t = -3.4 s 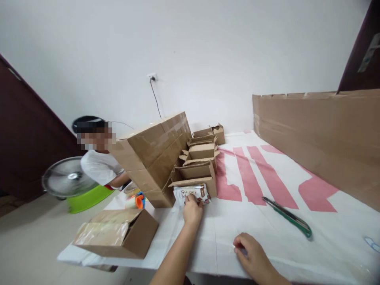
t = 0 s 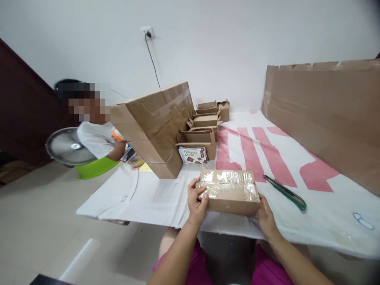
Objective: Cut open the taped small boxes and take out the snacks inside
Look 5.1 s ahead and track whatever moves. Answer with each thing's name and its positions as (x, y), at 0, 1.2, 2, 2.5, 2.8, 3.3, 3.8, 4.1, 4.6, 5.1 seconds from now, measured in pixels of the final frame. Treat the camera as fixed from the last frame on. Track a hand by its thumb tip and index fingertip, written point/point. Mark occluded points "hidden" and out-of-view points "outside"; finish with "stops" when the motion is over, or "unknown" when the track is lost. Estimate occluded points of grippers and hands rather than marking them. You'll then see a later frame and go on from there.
green utility knife: (286, 192) (217, 179) (242, 180) (231, 181) (236, 182) (238, 180) (240, 180) (241, 180) (253, 182) (269, 177)
left hand: (206, 193)/(206, 189) (205, 195)/(206, 190) (205, 195)/(206, 190) (205, 195)/(206, 190) (205, 195)/(206, 190) (205, 194)/(206, 189) (205, 193)/(206, 190) (205, 193)/(207, 189) (205, 193)/(207, 190) (204, 194)/(197, 181)
right hand: (258, 200)/(253, 193) (224, 179)/(218, 176) (256, 178)/(244, 178) (241, 181)/(233, 178) (248, 180)/(238, 179) (251, 179)/(241, 179) (250, 179)/(243, 179) (254, 179)/(244, 180) (269, 179)/(256, 181) (274, 182)/(270, 174)

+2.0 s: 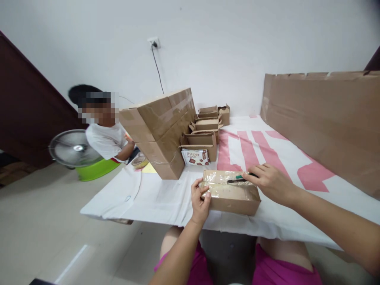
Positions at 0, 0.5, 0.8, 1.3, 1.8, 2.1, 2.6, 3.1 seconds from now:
green utility knife: (242, 178) (232, 179) (237, 180) (239, 178) (241, 178) (242, 179) (253, 180) (268, 176)
left hand: (208, 192)/(209, 188) (208, 193)/(208, 188) (208, 193)/(209, 188) (208, 192)/(209, 188) (208, 191)/(209, 188) (208, 191)/(209, 188) (208, 191)/(209, 188) (207, 192)/(200, 180)
right hand: (256, 176)/(244, 176) (241, 179)/(234, 177) (248, 178)/(239, 178) (251, 177)/(241, 177) (250, 177)/(244, 177) (253, 177)/(245, 179) (268, 178)/(256, 180) (273, 181)/(269, 174)

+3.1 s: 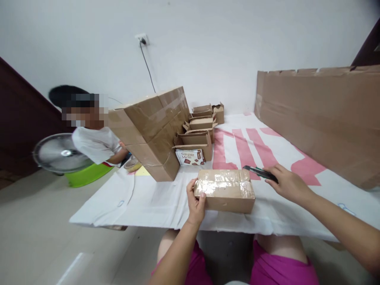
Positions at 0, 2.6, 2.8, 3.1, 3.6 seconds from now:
small taped cardboard box: (226, 190) hidden hidden (225, 217) (224, 216)
green utility knife: (262, 173) (276, 204) stops
right hand: (267, 178)/(263, 171) (263, 193)/(261, 187) (265, 192)/(264, 187) (229, 209)/(225, 199) (229, 200)/(224, 195)

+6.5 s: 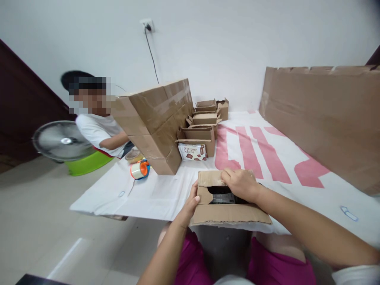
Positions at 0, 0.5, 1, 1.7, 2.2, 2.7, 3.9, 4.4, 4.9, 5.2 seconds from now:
small taped cardboard box: (227, 198) (227, 201) (227, 204) (227, 202) (228, 204) (230, 207) (222, 204) (222, 209) (229, 210) (229, 193)
left hand: (198, 196)/(202, 179) (199, 198)/(201, 180) (198, 198)/(201, 180) (197, 197)/(202, 180) (197, 198)/(202, 181) (197, 202)/(202, 182) (197, 197)/(200, 181) (196, 201)/(200, 185) (196, 202)/(201, 184) (201, 184)/(205, 176)
right hand: (227, 177)/(226, 179) (222, 187)/(221, 189) (221, 206)/(219, 210) (226, 189)/(222, 182) (223, 191)/(222, 195) (221, 204)/(223, 208) (302, 201)/(299, 201) (340, 234)/(327, 226) (293, 218)/(283, 210) (228, 199)/(223, 199)

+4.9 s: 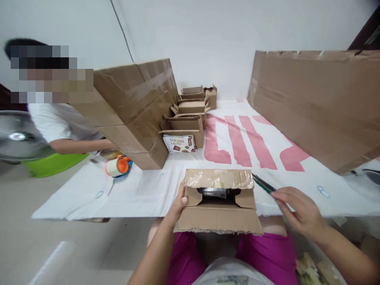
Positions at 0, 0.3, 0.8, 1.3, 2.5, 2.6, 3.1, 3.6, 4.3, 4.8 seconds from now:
small taped cardboard box: (219, 199) (220, 183) (221, 179) (221, 173) (215, 170) (216, 170) (218, 174) (202, 164) (182, 152) (182, 152)
green and white snack packets: (214, 192) hidden hidden hidden (265, 188) (263, 188) (262, 188) (257, 190) (233, 160) (230, 153)
left hand: (185, 197)/(190, 177) (189, 178)/(194, 169) (192, 176)/(196, 162) (193, 174)/(196, 158) (190, 174)/(190, 156) (193, 173)/(191, 156) (201, 195)/(192, 157) unknown
right hand: (280, 203)/(271, 197) (219, 191)/(213, 191) (219, 187)/(217, 182) unknown

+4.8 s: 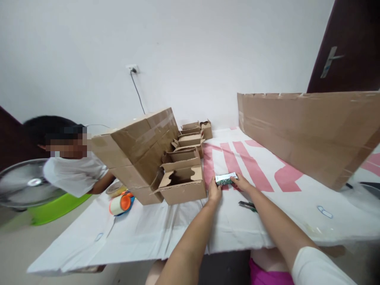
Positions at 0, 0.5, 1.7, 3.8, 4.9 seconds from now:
green and white snack packets: (226, 179) (216, 194) (187, 204) (183, 203) (183, 204)
left hand: (221, 185)/(216, 175) (210, 205)/(205, 193) (181, 212)/(176, 200) (173, 210)/(174, 204) (173, 210)/(174, 205)
right hand: (230, 177)/(232, 176) (220, 189)/(222, 188) (199, 208)/(202, 191) (214, 253)/(217, 263) unknown

